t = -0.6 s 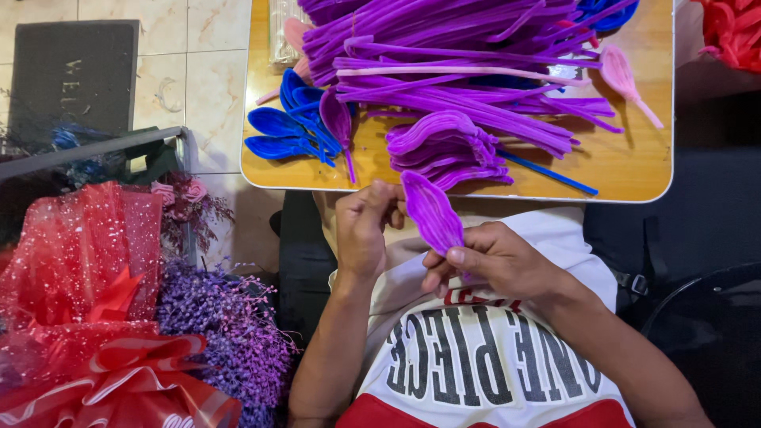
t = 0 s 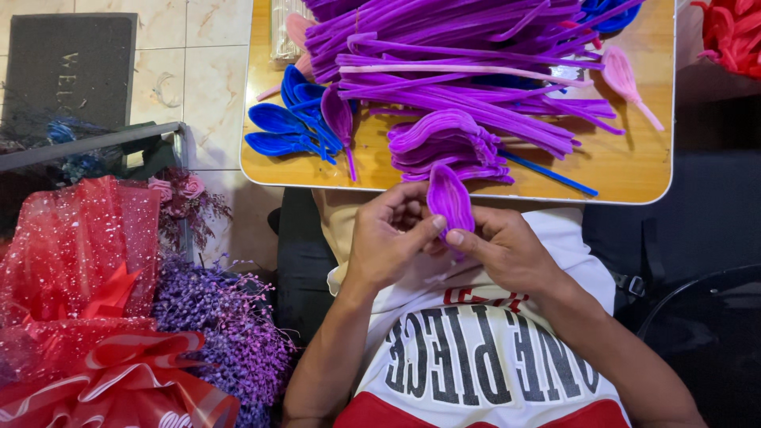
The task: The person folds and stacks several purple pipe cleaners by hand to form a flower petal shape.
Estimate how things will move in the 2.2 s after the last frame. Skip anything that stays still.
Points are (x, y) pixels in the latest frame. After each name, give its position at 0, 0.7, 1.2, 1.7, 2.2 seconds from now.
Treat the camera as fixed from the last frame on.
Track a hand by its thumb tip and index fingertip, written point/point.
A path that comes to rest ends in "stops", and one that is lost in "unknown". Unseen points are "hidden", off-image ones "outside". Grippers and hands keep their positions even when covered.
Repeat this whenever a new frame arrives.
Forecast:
purple pipe cleaner petal: (451, 204) (437, 205) (430, 217) (432, 216) (420, 209)
left hand: (443, 216)/(434, 190) (440, 214)/(434, 199) (425, 183)/(422, 200) (421, 168)/(415, 198) (446, 232)/(423, 205)
right hand: (439, 235)/(436, 246) (453, 223)/(448, 223) (429, 253)/(429, 261) (432, 250)/(426, 277) (425, 256)/(422, 270)

